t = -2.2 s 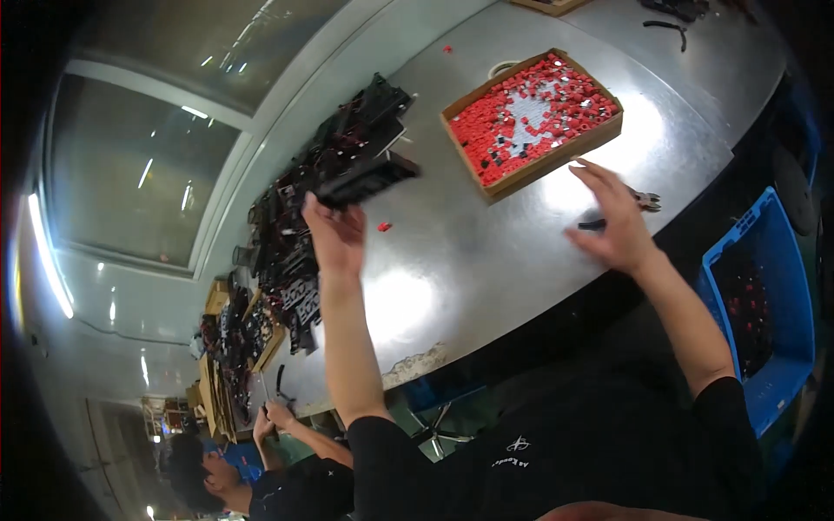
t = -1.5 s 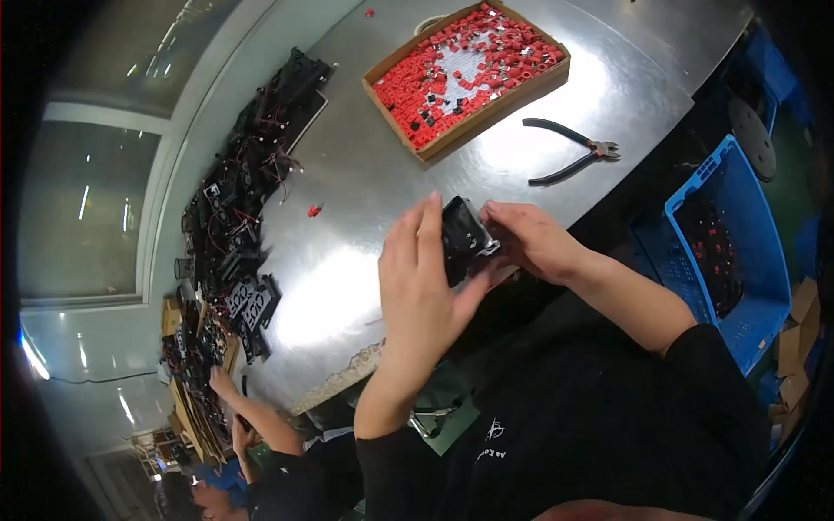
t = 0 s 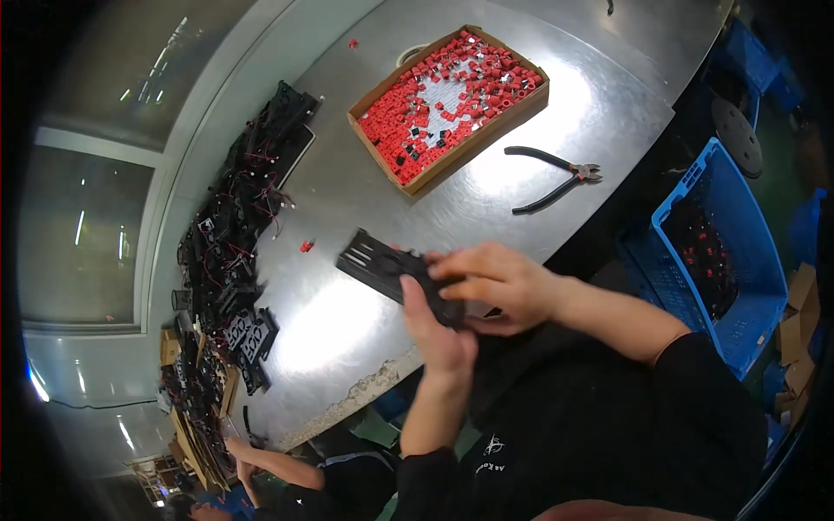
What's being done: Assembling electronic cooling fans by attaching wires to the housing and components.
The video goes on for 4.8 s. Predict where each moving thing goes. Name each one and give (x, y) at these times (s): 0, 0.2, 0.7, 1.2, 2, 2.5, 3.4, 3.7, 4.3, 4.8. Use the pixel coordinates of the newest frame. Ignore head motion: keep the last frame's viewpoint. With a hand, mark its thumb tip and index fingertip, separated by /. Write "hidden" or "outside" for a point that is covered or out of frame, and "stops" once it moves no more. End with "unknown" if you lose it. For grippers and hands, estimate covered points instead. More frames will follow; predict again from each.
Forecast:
black plastic fan housing with red wire: (397, 276) (342, 200) (360, 210) (374, 229) (396, 235) (401, 240) (408, 242) (401, 240) (427, 238) (435, 248)
small red terminal with metal tab: hidden hidden hidden (403, 157) (391, 187) (392, 195) (400, 190) (394, 196) hidden hidden
left hand: (401, 285)/(408, 247) (362, 229)/(300, 184) (361, 234)/(316, 192) (337, 213)/(382, 200) (366, 217)/(405, 210) (375, 215)/(397, 208) (387, 216)/(406, 206) (381, 218)/(394, 203) (439, 246)/(418, 211) (449, 261)/(425, 224)
right hand: (476, 315)/(460, 298) (465, 178)/(445, 152) (429, 108)/(426, 100) (413, 160)/(401, 155) (404, 190)/(401, 179) (409, 201)/(398, 188) (418, 205)/(406, 196) (412, 208)/(400, 198) (443, 220)/(406, 192) (445, 221)/(412, 218)

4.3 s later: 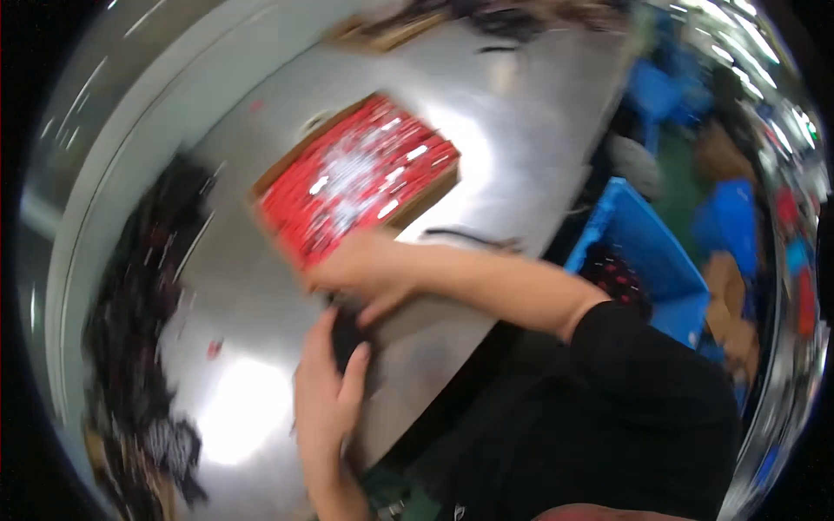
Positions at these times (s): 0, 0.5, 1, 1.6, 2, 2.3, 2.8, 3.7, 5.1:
red square plastic cap: hidden hidden hidden hidden hidden hidden (398, 270) (360, 310) (368, 302)
left hand: (363, 349)/(332, 311) (373, 359)/(340, 322) (374, 357)/(335, 313) (380, 357)/(341, 318) (384, 351)/(343, 318) (387, 349)/(347, 317) (384, 348)/(343, 317) stops
right hand: (359, 315)/(315, 289) (361, 317)/(325, 317) (331, 256)/(318, 269) (337, 281)/(326, 281) (314, 230)/(309, 221) (314, 228)/(311, 216) (411, 274)/(405, 266) (379, 308)/(363, 308) (380, 310)/(377, 303)

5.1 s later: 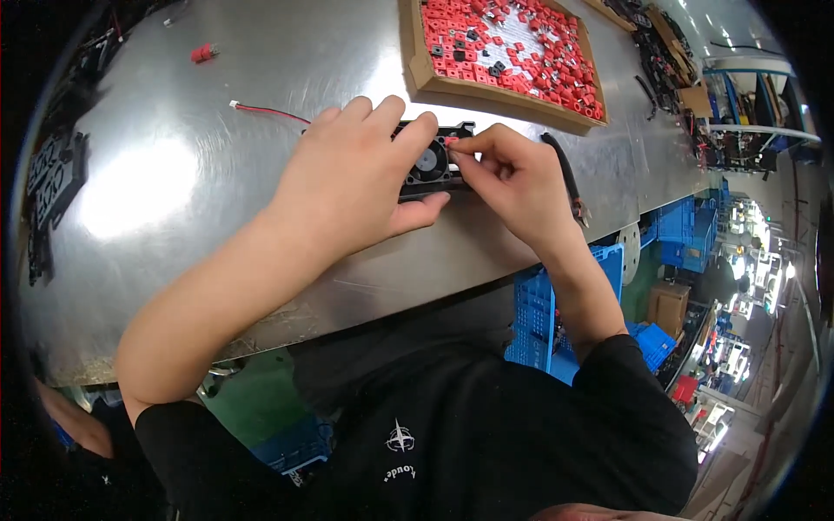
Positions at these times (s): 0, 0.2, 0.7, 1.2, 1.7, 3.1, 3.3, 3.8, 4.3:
red square plastic cap: (451, 142) (444, 143) (446, 141) (445, 142) (445, 142) (471, 166) (478, 153) (449, 140) (453, 141)
right hand: (457, 160)/(459, 151) (456, 158)/(450, 145) (471, 193)/(452, 133) (466, 203)/(459, 131) (458, 153)/(456, 123) (483, 178)/(484, 165) (488, 169)/(488, 156) (467, 154)/(463, 144) (467, 153)/(469, 142)

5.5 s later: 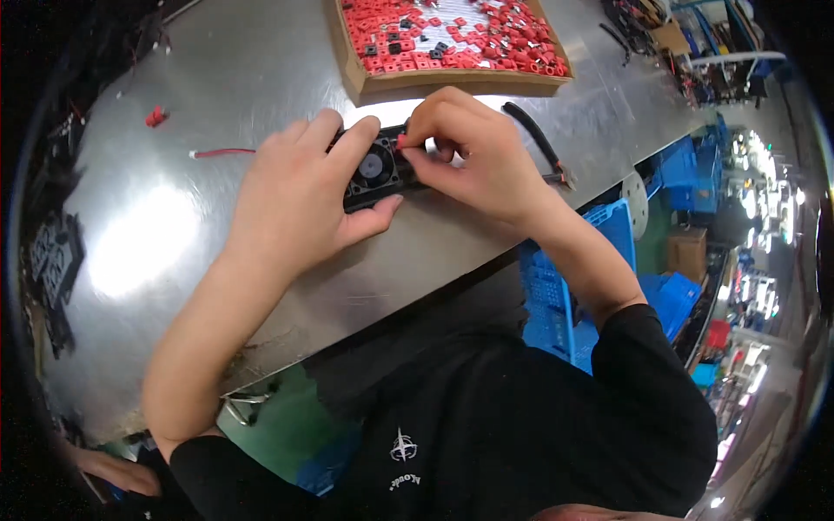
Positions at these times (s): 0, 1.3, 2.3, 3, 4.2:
black plastic fan housing with red wire: (365, 168) (381, 198) (393, 200) stops
red square plastic cap: (401, 139) (469, 165) (460, 157) (484, 152) (429, 172)
left hand: (378, 200)/(370, 130) (406, 239)/(393, 145) (398, 235)/(403, 147) stops
right hand: (419, 153)/(418, 140) (508, 183)/(531, 126) (471, 166)/(467, 145) (495, 162)/(495, 150) (440, 216)/(432, 169)

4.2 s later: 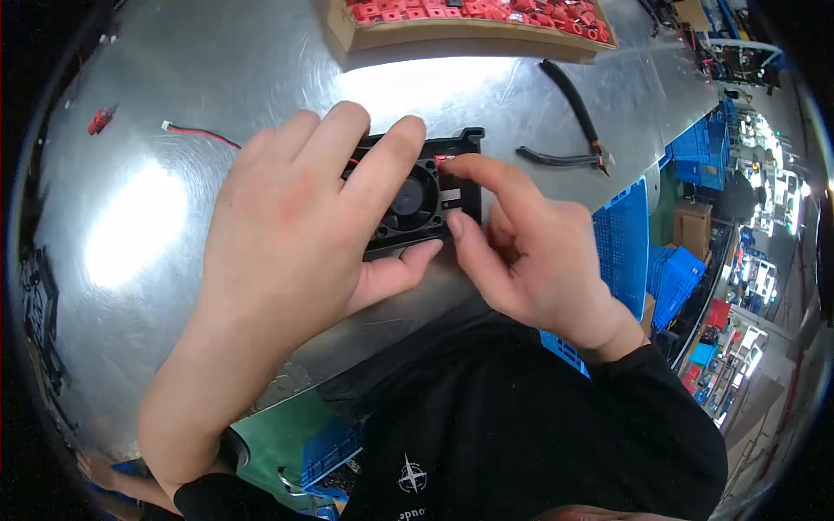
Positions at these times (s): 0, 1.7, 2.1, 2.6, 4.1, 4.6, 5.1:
black-handled cutting pliers: (573, 133) (605, 184) (577, 145) (586, 251) (655, 124) (588, 200) (574, 311)
red square plastic cap: (444, 162) (437, 155) (440, 155) hidden (446, 153) (439, 149) (456, 177)
left hand: (406, 245)/(407, 129) (401, 219)/(398, 124) (407, 223)/(396, 125) (398, 242)/(365, 147) (403, 219)/(352, 154) (401, 217)/(343, 157) (416, 236)/(358, 173)
right hand: (459, 219)/(449, 160) (732, 205)/(540, 93) (760, 129)/outside (737, 315)/(510, 121) (757, 152)/(581, 7) (732, 238)/(506, 21) (651, 378)/(553, 210)

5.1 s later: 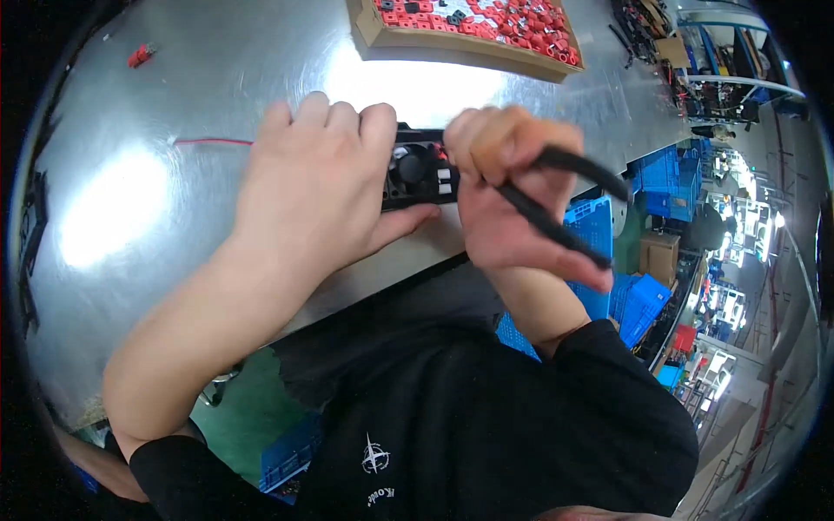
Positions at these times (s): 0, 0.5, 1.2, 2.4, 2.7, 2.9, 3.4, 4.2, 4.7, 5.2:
black plastic fan housing with red wire: (404, 168) (407, 167) (401, 170) (389, 209) (387, 218) (388, 170) (407, 177) (406, 169) (402, 168) (365, 144)
black-handled cutting pliers: (534, 189) (570, 156) (538, 148) (418, 277) (469, 201) (581, 170) (545, 170) (561, 127) (534, 126) (553, 86)
red square plastic cap: (442, 154) (445, 150) hidden hidden hidden (422, 151) (440, 151) (434, 139) (432, 137) (397, 120)
left hand: (403, 202)/(365, 138) (414, 201)/(367, 142) (402, 204)/(372, 142) (351, 239)/(362, 176) (354, 243)/(371, 166) (392, 210)/(383, 107) (403, 212)/(400, 120) (404, 204)/(385, 118) (399, 201)/(383, 113) (361, 186)/(352, 92)
right hand: (615, 314)/(518, 149) (674, 271)/(604, 104) (661, 257)/(467, 106) (485, 183)/(407, 303) (542, 162)/(384, 227) (663, 232)/(588, 125) (647, 286)/(523, 123) (681, 200)/(555, 74) (652, 198)/(513, 87) (612, 69)/(546, 45)

